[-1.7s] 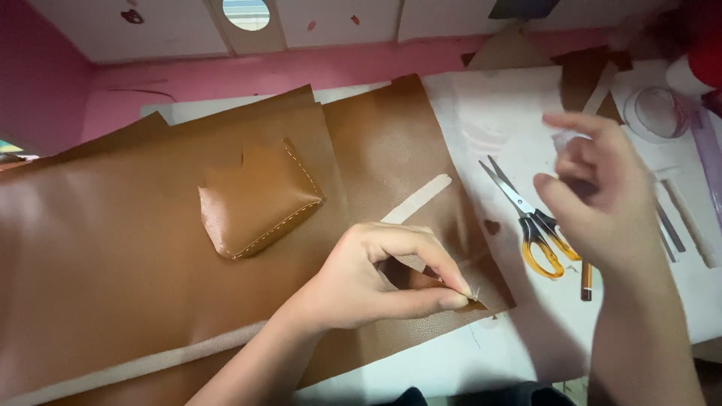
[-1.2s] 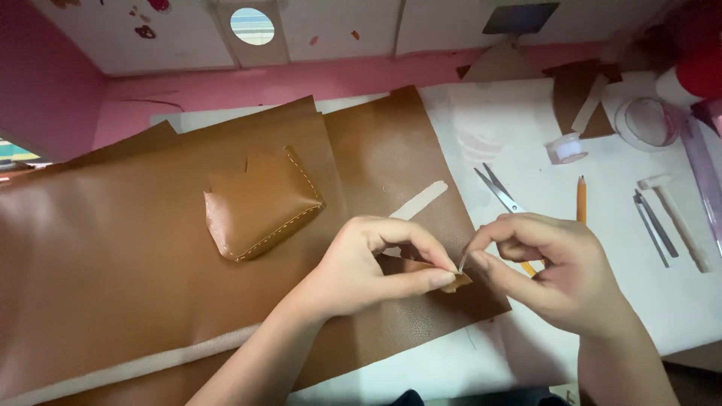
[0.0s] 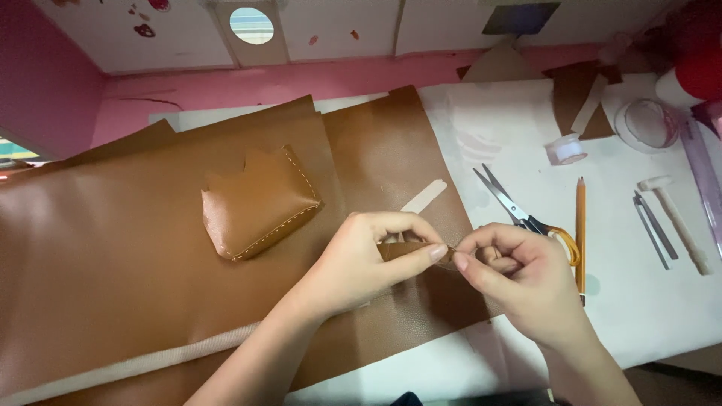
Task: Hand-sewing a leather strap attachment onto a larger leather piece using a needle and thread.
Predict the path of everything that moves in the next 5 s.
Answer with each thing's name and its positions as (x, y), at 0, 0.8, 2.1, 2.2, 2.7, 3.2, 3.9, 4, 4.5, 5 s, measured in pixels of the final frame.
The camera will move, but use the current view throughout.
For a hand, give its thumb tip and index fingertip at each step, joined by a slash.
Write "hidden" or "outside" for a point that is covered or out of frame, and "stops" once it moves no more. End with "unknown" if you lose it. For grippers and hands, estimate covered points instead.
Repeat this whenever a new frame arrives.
sewing needle with white thread: (452, 250) (452, 248) (458, 236) (459, 236) (449, 245) (448, 241) (465, 264) (459, 262) (454, 245) (451, 245)
left hand: (441, 253)/(444, 260) (435, 252)/(434, 252) (437, 249)/(440, 248) (439, 249)/(440, 247) (440, 249)/(441, 250) (438, 246)/(439, 245) (437, 248)/(435, 244) (436, 247)/(433, 243) (432, 241)/(430, 239) (433, 240)/(433, 240)
right hand: (458, 256)/(459, 266) (473, 250)/(471, 272) (515, 218)/(538, 206) (477, 252)/(475, 240) (459, 258)/(459, 257) (456, 251)/(453, 251) (484, 265)/(483, 266) (476, 276)/(473, 268) (468, 260)/(478, 258) (466, 263)/(471, 263)

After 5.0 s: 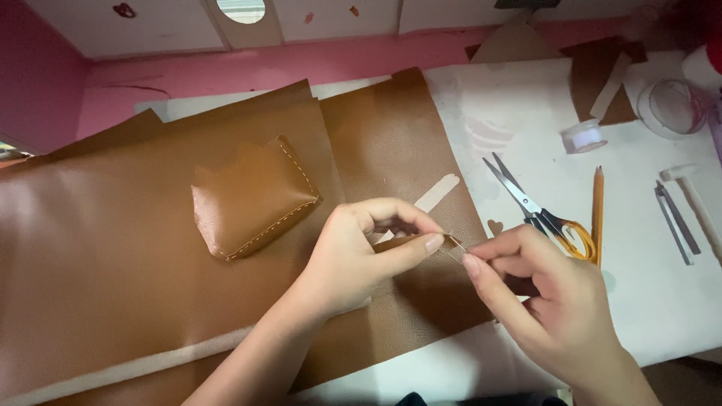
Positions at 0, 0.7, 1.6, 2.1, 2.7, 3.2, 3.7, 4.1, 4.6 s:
brown leather strap with pale underside: (390, 242) (390, 245) (389, 246) (393, 250) (409, 208) (404, 211) (407, 212) (408, 211) (416, 208)
sewing needle with white thread: (458, 245) (454, 245) (455, 245) (456, 245) (452, 237) (451, 234) (457, 237) (449, 227) (450, 228)
left hand: (438, 241)/(438, 240) (439, 244)/(436, 243) (439, 244)/(436, 243) (443, 245)/(439, 244) (430, 232)/(432, 246) (425, 240)/(438, 243) (432, 244)/(443, 249) (422, 236)/(435, 235) (435, 226)/(433, 237)
right hand: (475, 265)/(479, 265) (470, 263)/(474, 267) (471, 264)/(474, 265) (470, 262)/(477, 269) (464, 259)/(469, 257) (460, 255)/(465, 253) (465, 254)/(471, 251) (474, 269)/(461, 237) (462, 257)/(454, 256)

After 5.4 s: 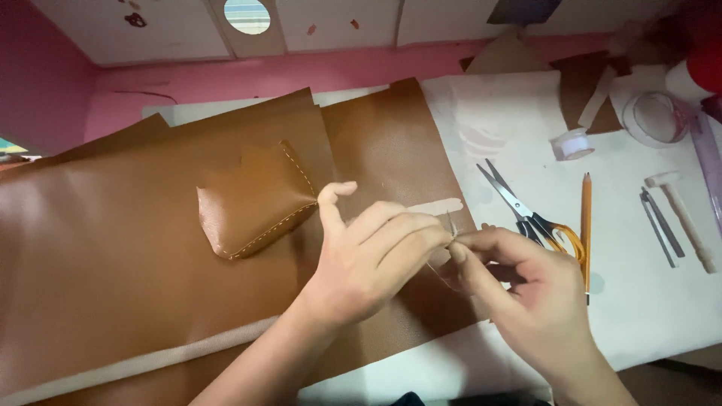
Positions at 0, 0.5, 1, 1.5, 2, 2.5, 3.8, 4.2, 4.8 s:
brown leather strap with pale underside: (420, 209) (433, 215) (432, 216) (439, 215) (393, 232) (369, 217) (402, 213) (383, 216) (383, 214)
sewing needle with white thread: (451, 226) (455, 228) (439, 224) (443, 221) (434, 207) (413, 209) (585, 217) (498, 264) (491, 262)
left hand: (426, 230)/(438, 236) (411, 220)/(435, 248) (423, 225)/(425, 242) (416, 217)/(430, 231) (430, 220)/(426, 221) (405, 207)/(405, 204) (410, 228)/(434, 237) (424, 257)/(445, 258) (421, 258)/(451, 259)
right hand: (458, 256)/(450, 261) (470, 242)/(442, 214) (502, 243)/(494, 250) (459, 248)/(459, 244) (465, 245)/(457, 271) (461, 245)/(456, 252) (594, 242)/(584, 247) (540, 266)/(521, 247) (535, 221)/(514, 239)

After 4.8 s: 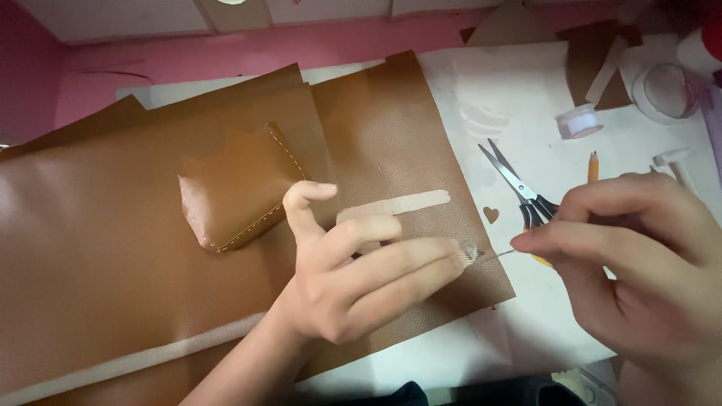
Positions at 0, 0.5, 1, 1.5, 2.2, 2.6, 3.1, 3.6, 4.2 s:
brown leather strap with pale underside: (378, 208) (378, 208) (417, 203) (395, 254) (393, 246) (391, 243) (390, 258) (395, 257) (419, 210)
sewing needle with white thread: (496, 255) (490, 253) (481, 254) (462, 258) (456, 250) (455, 247) (449, 232) (439, 232) (445, 224)
left hand: (421, 257)/(454, 256) (422, 255)/(451, 257) (454, 245)/(451, 262) (447, 262)/(446, 258) (447, 251)/(444, 252) (445, 251)/(441, 250) (438, 235)/(434, 240) (416, 212)/(415, 223) (432, 226)/(430, 228)
right hand: (545, 209)/(522, 230) (537, 212)/(516, 232) (522, 208)/(506, 235) (470, 245)/(465, 247) (461, 244)/(459, 244) (467, 235)/(461, 237) (454, 241)/(451, 232) (448, 245)/(446, 239) (455, 234)/(455, 219)

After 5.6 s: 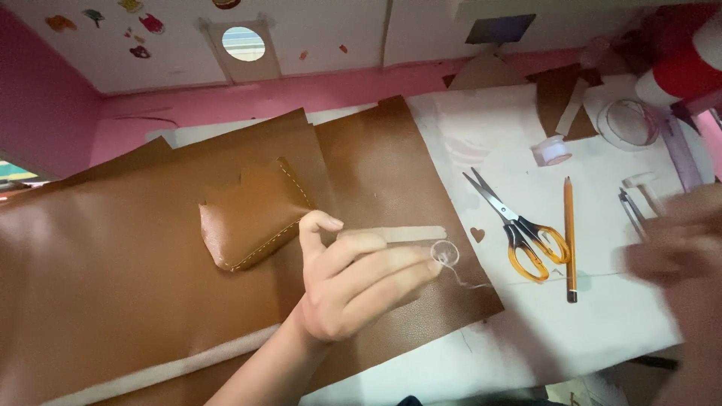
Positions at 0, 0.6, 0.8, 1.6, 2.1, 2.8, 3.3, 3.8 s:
brown leather strap with pale underside: (389, 235) (381, 235) (381, 234) (375, 236) (390, 235) (401, 238) stops
sewing needle with white thread: hidden (475, 247) (496, 238) (463, 234) (583, 203) (616, 284) (625, 287) (644, 288)
left hand: (419, 265)/(435, 264) (422, 268)/(439, 274) (424, 268)/(439, 274) (436, 266)/(450, 273) (409, 227)/(411, 240) (378, 200)/(381, 211) (378, 198)/(384, 211) (395, 210)/(396, 228)

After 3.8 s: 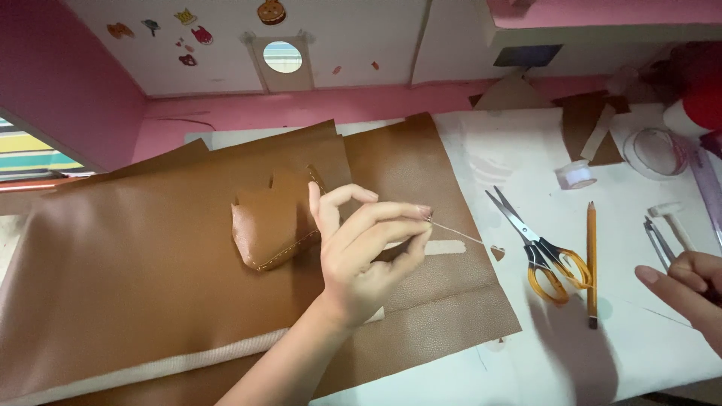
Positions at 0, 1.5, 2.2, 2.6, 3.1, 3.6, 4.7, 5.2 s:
brown leather strap with pale underside: (429, 248) (425, 245) (403, 265) (403, 282) (426, 245) (422, 248) (406, 257) (405, 258)
sewing needle with white thread: (666, 317) hidden hidden (516, 246) (475, 259) (464, 259) (471, 263) (459, 252)
left hand: (421, 220)/(421, 238) (418, 220)/(412, 237) (427, 232)/(423, 231) (444, 254)/(439, 258) (445, 262)/(444, 257) (442, 252)/(448, 252) (440, 253)/(443, 258) (439, 254)/(448, 254)
right hand: (641, 272)/(709, 297) (657, 305)/(680, 337) (666, 253)/(678, 240) (533, 257)/(513, 227) (478, 277)/(472, 256) (475, 273)/(457, 259) (483, 269)/(484, 277) (478, 269)/(478, 270)

